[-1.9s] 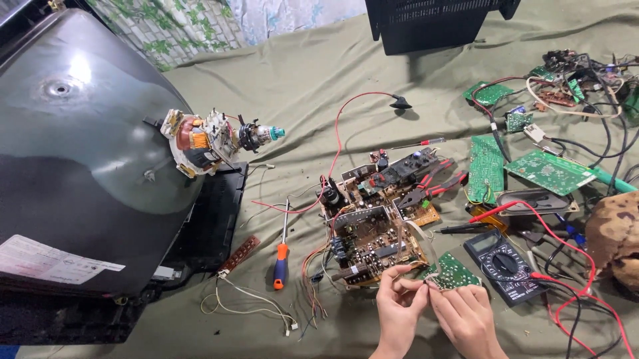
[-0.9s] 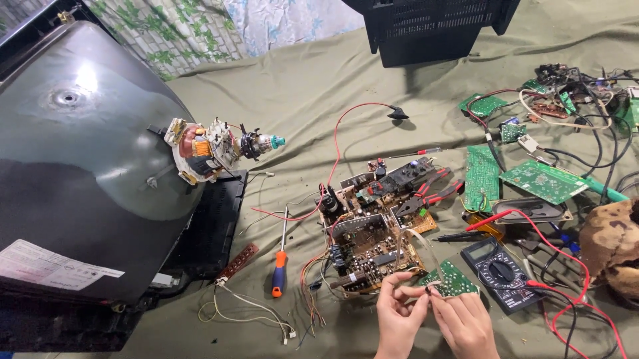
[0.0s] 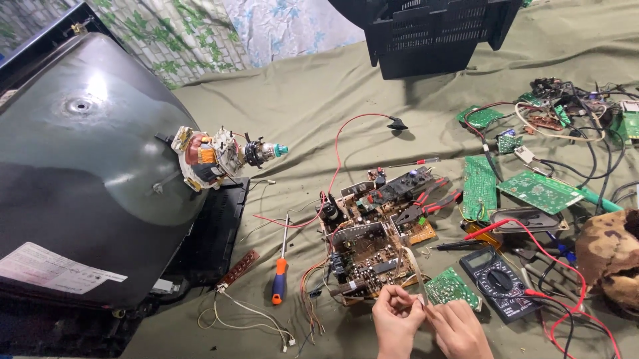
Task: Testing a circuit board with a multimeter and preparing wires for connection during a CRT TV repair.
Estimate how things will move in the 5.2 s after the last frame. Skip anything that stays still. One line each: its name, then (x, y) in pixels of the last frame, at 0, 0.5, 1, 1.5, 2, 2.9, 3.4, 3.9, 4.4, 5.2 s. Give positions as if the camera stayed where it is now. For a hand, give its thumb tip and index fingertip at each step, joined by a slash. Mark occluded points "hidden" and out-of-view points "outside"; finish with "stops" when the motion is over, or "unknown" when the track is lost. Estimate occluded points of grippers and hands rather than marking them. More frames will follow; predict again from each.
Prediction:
grey flat ribbon cable: (417, 273) (418, 273) (431, 276) (465, 265) (474, 270) (470, 269) (452, 271) (468, 267) (457, 269) (460, 265)
left hand: (419, 299)/(407, 299) (418, 302)/(406, 301) (426, 305)/(410, 298) (422, 310)/(410, 304) (453, 319)/(450, 309) (449, 313)/(441, 298) (438, 307)/(424, 296) (449, 315)/(435, 294) (442, 314)/(426, 297) (440, 310)/(422, 286)
right hand: (431, 320)/(425, 302) (429, 308)/(429, 309) (430, 308)/(427, 293) (465, 295)/(455, 295) (467, 295)/(458, 290) (463, 295)/(452, 290) (447, 304)/(438, 295) (462, 294)/(451, 288) (451, 303)/(447, 299) (453, 295)/(444, 289)

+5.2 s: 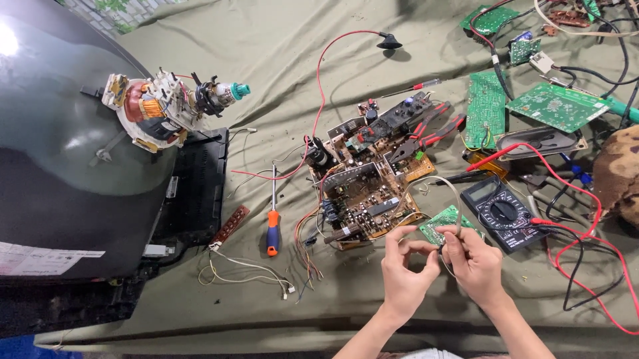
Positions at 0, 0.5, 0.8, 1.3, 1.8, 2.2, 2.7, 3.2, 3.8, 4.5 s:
grey flat ribbon cable: (458, 204) (473, 207) (449, 205) (459, 208) (459, 209) (459, 212) (465, 204) (459, 207) (456, 211) (459, 202)
left hand: (436, 255)/(416, 231) (443, 256)/(439, 245) (436, 252)/(434, 249) (434, 255)/(433, 251) (434, 251)/(433, 245) (435, 251)/(440, 246) (436, 252)/(442, 258) (433, 248)/(440, 249) (437, 248)/(441, 252) (431, 248)/(436, 249)
right hand: (450, 237)/(441, 230) (462, 232)/(450, 229) (449, 244)/(446, 233) (436, 251)/(439, 250) (439, 246)/(441, 248) (444, 247)/(446, 247) (446, 245)/(449, 248) (445, 247)/(444, 243) (446, 249)/(445, 243) (440, 247)/(444, 249)

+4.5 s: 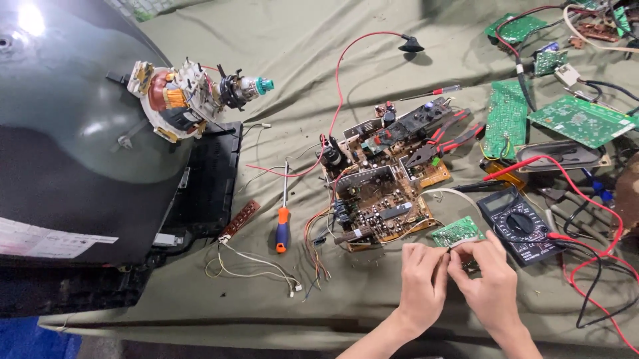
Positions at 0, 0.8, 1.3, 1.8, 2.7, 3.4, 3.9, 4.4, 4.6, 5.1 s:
grey flat ribbon cable: (477, 211) (472, 218) (482, 215) (477, 214) (462, 237) (414, 234) (409, 226) (404, 222) (403, 225) (425, 227)
left hand: (446, 256)/(451, 257) (444, 259)/(447, 256) (464, 271)/(462, 268) (445, 261)/(450, 269) (459, 269)/(458, 269) (438, 269)/(433, 251) (433, 263)/(411, 254) (430, 249)/(403, 251) (428, 249)/(403, 254) (441, 255)/(444, 252)
right hand: (454, 256)/(459, 258) (461, 261)/(457, 259) (473, 263)/(471, 268) (456, 262)/(454, 263) (452, 287)/(455, 275) (459, 275)/(461, 278) (448, 287)/(453, 281) (443, 283)/(440, 275) (447, 281)/(449, 266) (459, 274)/(459, 265)

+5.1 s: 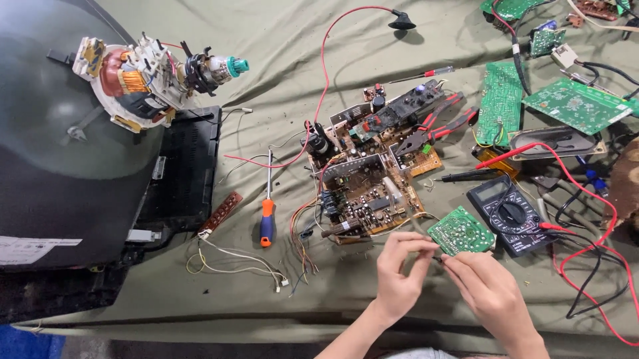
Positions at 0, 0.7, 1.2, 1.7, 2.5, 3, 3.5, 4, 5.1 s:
grey flat ribbon cable: (414, 221) (429, 209) (427, 212) (437, 209) (434, 219) (423, 226) (423, 228) (409, 237) (400, 238)
left hand: (431, 251)/(435, 248) (422, 249)/(427, 256) (413, 254)/(422, 263) (414, 256)/(426, 255) (426, 251)/(423, 262) (427, 250)/(424, 258) (426, 249)/(426, 250) (425, 252)/(407, 232) (428, 255)/(398, 246)
right hand: (448, 269)/(449, 260) (442, 266)/(438, 256) (432, 266)/(434, 271) (443, 259)/(446, 265) (436, 263)/(435, 257) (440, 258)/(441, 260) (440, 258)/(442, 250) (437, 256)/(444, 274) (442, 261)/(434, 266)

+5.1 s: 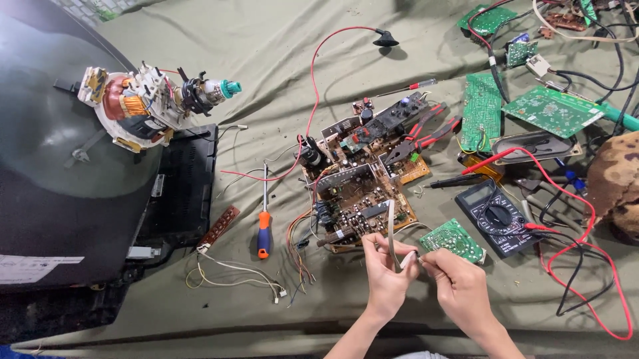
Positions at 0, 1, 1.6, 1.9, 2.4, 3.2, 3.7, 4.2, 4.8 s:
grey flat ribbon cable: (391, 241) (445, 214) (422, 225) (411, 233) (369, 222) (371, 237) (369, 243) (369, 234) (378, 235)
left hand: (419, 257)/(390, 249) (424, 269)/(402, 257) (409, 261)/(394, 251) (421, 261)/(417, 254) (413, 251)/(409, 256) (418, 262)/(415, 261) (421, 267)/(413, 263) (413, 259)/(416, 258) (414, 264)/(421, 266)
right hand: (433, 263)/(426, 267) (442, 247)/(431, 252) (431, 268)/(423, 264) (436, 263)/(438, 263) (433, 265)/(430, 266) (438, 267)/(439, 283) (437, 270)/(437, 275) (430, 266)/(435, 262) (427, 275)/(430, 273)

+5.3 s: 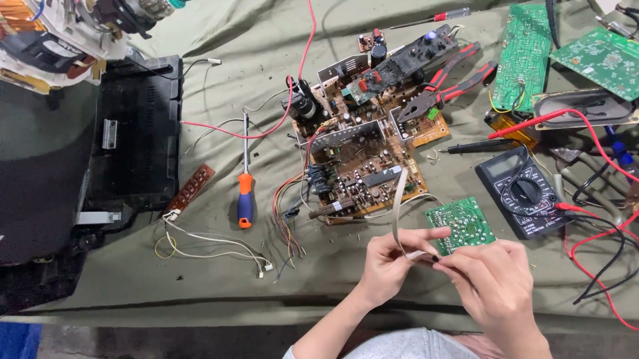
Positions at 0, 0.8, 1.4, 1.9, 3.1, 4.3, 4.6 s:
grey flat ribbon cable: (395, 223) (402, 218) (377, 209) (380, 208) (381, 226) stops
left hand: (426, 250)/(434, 253) (425, 245)/(428, 248) (420, 246)/(422, 250) (423, 244)/(424, 245) (432, 264)/(418, 247) (435, 265)/(408, 248) (424, 260)/(408, 247)
right hand: (441, 265)/(447, 262) (446, 263)/(449, 258) (441, 273)/(444, 277) (443, 266)/(448, 264) (448, 272)/(446, 271) (452, 265)/(446, 269) (450, 268)/(439, 270)

